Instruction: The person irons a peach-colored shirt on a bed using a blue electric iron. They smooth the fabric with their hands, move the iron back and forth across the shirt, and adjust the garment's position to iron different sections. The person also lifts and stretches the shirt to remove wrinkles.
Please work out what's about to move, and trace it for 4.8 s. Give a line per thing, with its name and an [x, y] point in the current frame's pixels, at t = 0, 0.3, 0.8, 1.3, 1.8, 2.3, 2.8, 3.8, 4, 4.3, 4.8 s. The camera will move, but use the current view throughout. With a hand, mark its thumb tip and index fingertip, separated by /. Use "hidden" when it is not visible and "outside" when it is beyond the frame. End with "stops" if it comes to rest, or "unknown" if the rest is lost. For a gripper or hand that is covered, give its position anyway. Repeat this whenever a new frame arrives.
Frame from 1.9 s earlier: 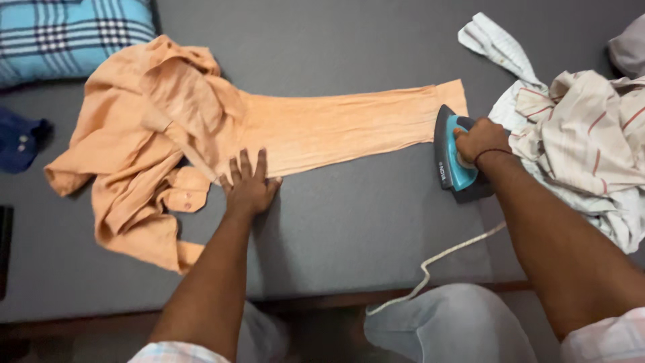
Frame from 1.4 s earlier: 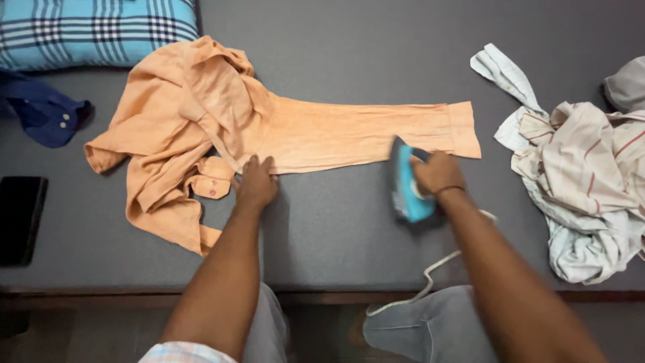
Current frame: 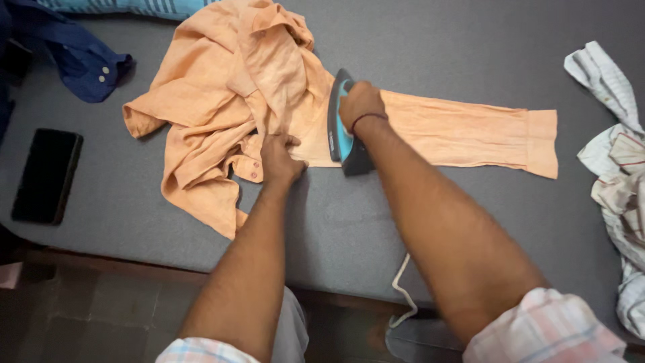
blue electric iron: [349, 123] [343, 141] [379, 139] [435, 144] [487, 153] [526, 163] [548, 158] [553, 174] [553, 182] [543, 190] [521, 221]
peach-colored shirt: [282, 111] [281, 116] [273, 115] [272, 115] [271, 115] [273, 116] [272, 112] [275, 116] [275, 115] [276, 116] [270, 121]
right hand: [341, 97]/[354, 96] [336, 118]/[350, 114] [376, 114]/[394, 111] [437, 119]/[455, 120] [495, 128]/[515, 134] [536, 139]/[557, 146] [556, 138]/[581, 143] [561, 157]/[583, 167] [560, 163]/[584, 173] [549, 172]/[573, 181] [524, 194]/[548, 201]

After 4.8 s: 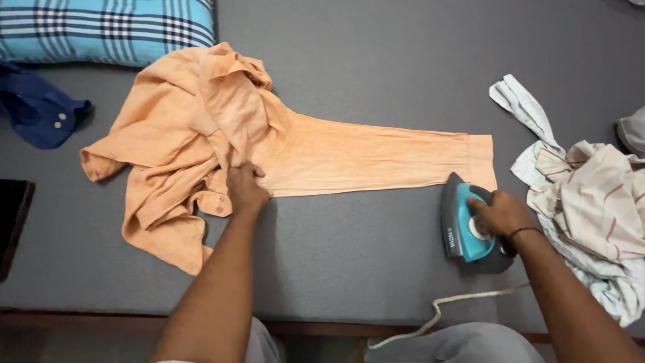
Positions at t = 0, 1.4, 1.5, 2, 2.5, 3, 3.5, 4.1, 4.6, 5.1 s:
blue electric iron: [471, 225] [318, 163] [318, 162] [313, 170] [302, 190] [293, 201] [295, 196] [350, 189] [380, 188] [382, 175]
peach-colored shirt: [238, 149] [242, 152] [243, 152] [243, 152] [242, 145] [242, 139] [246, 138] [244, 142] stops
left hand: [270, 192]/[259, 174] [272, 196]/[261, 179] [274, 197]/[262, 180] [275, 194]/[262, 178] [267, 184]/[260, 171] [256, 185]/[260, 174] [254, 187]/[260, 180] [273, 214]/[258, 180] [276, 217]/[261, 183] [287, 223]/[270, 188]
right hand: [468, 200]/[490, 205] [312, 147]/[329, 143] [313, 144]/[330, 140] [306, 155]/[324, 149] [294, 176]/[312, 170] [286, 189]/[301, 180] [288, 183]/[304, 176] [347, 172]/[363, 169] [379, 169]/[398, 168] [382, 156]/[397, 156]

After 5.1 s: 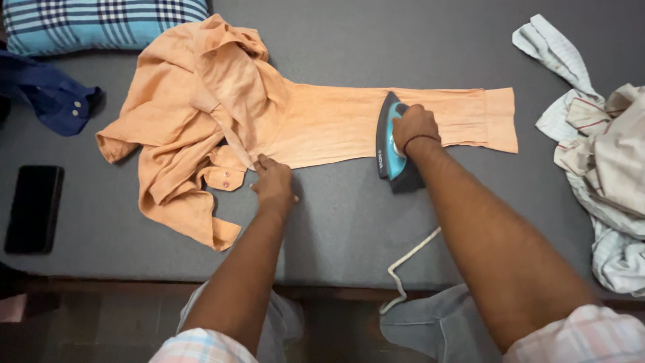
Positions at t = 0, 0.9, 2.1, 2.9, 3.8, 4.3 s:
blue electric iron: [395, 141] [387, 156] [370, 136] [353, 160] [343, 131] [343, 138]
peach-colored shirt: [245, 123] [250, 142] [254, 143] [251, 143] [254, 127] [253, 116]
left hand: [296, 200]/[277, 166] [306, 209]/[306, 178] [310, 197]/[299, 171] [308, 197]/[297, 172] [305, 170]/[304, 150] [296, 153]/[289, 117]
right hand: [393, 120]/[411, 119] [382, 136]/[402, 134] [364, 115]/[383, 112] [347, 146]/[367, 143] [334, 111]/[351, 106] [336, 122]/[355, 118]

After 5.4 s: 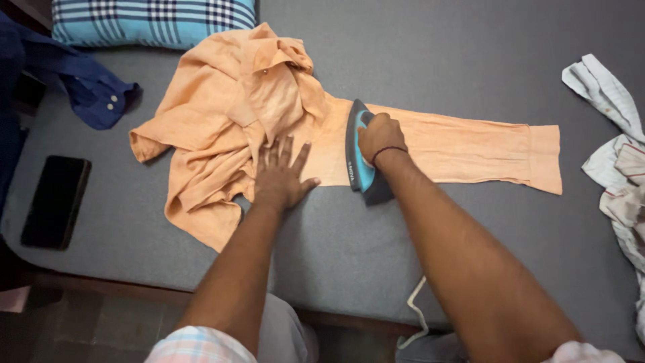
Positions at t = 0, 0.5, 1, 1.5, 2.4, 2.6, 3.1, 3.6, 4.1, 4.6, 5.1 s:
blue electric iron: [365, 151] [355, 167] [351, 145] [351, 139] [369, 148] [369, 144] [381, 171] [391, 165] [398, 150] [402, 174] [410, 158]
peach-colored shirt: [282, 133] [289, 133] [295, 133] [295, 132] [286, 138] stops
left hand: [321, 180]/[308, 141] [321, 199]/[309, 142] [312, 217]/[311, 144] stops
right hand: [359, 129]/[376, 127] [348, 149]/[369, 145] [344, 123]/[357, 121] [344, 117]/[362, 114] [364, 128]/[384, 125] [364, 122]/[383, 119] [378, 152]/[400, 151] [390, 143]/[410, 142] [395, 128]/[415, 126] [403, 156]/[423, 156] [408, 136]/[428, 138]

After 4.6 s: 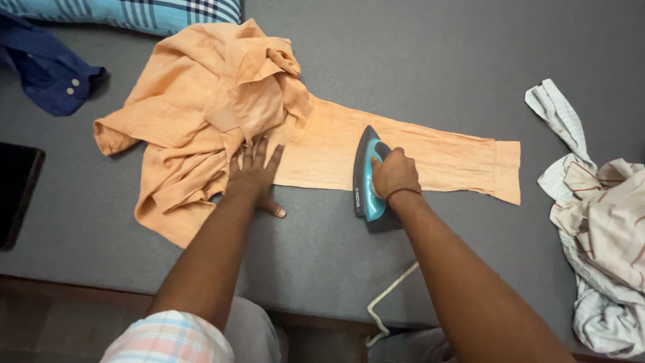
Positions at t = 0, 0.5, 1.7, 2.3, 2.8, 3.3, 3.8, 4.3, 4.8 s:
blue electric iron: [372, 176] [379, 161] [391, 174] [401, 154] [405, 167] [411, 175] [419, 165] [423, 184] [437, 163]
right hand: [373, 159]/[392, 160] [379, 140]/[397, 143] [393, 156]/[411, 158] [404, 129]/[419, 132] [407, 149]/[426, 153] [415, 156]/[434, 160] [422, 144]/[441, 148] [425, 167]/[444, 173] [441, 141]/[461, 146]

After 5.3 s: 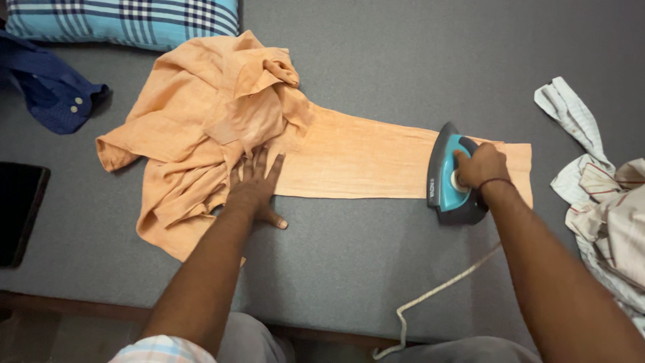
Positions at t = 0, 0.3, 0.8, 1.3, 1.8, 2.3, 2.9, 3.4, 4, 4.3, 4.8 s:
blue electric iron: [451, 174] [454, 193] [464, 179] [469, 165] [469, 191] [483, 173] [486, 177] [491, 177] [498, 169] [492, 178] [507, 170]
peach-colored shirt: [254, 144] [254, 145] [256, 144] [254, 146] [254, 146] [255, 143] [255, 144] [253, 138] [250, 117] stops
left hand: [280, 231]/[280, 153] [280, 232]/[280, 154] [282, 231]/[281, 153] [281, 233]/[281, 154] [282, 232]/[281, 152] [282, 229]/[283, 151] [284, 226]/[283, 150] [285, 222]/[282, 145] [329, 204]/[343, 139] [369, 205]/[382, 140] [368, 203]/[381, 140]
right hand: [456, 154]/[476, 161] [458, 175]/[480, 181] [469, 157]/[487, 167] [475, 141]/[494, 150] [476, 171]/[496, 182] [491, 150]/[508, 161] [493, 157]/[509, 168] [500, 159]/[515, 170] [506, 148]/[521, 154] [501, 160]/[515, 167] [516, 151]/[532, 159]

